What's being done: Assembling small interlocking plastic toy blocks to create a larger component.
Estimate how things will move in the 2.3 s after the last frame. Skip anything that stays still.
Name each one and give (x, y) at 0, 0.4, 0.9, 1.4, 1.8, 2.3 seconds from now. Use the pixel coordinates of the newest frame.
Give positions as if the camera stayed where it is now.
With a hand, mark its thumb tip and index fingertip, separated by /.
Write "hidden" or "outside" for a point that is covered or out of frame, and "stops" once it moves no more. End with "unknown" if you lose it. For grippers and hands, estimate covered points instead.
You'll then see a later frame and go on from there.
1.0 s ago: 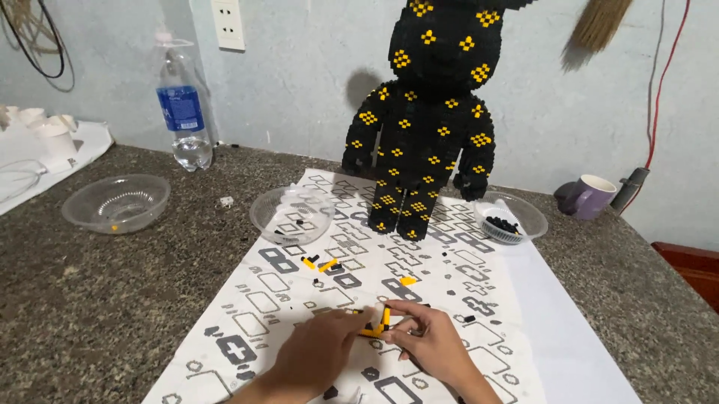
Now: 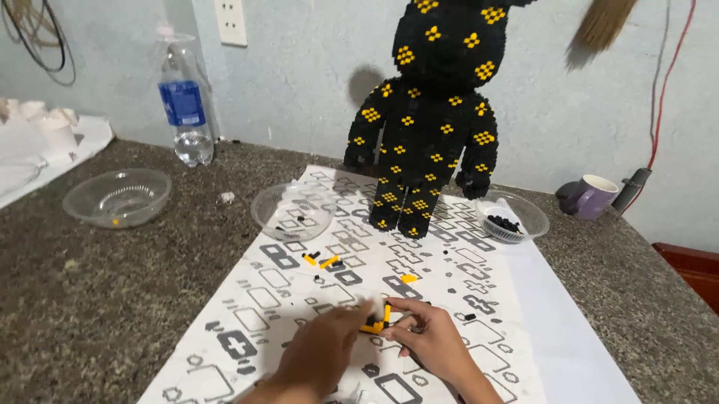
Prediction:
small black and yellow block assembly: (376, 319) (375, 317) (374, 318) (374, 318) (375, 317) (379, 299)
left hand: (356, 324)/(372, 296) (357, 332)/(374, 300) (344, 346)/(372, 305) (359, 335)/(371, 298) (357, 326)/(369, 295) (329, 284)/(332, 282)
right hand: (385, 330)/(384, 302) (386, 330)/(385, 301) (386, 330)/(385, 302) (383, 331)/(384, 302) (387, 332)/(385, 300) (401, 321)/(396, 284)

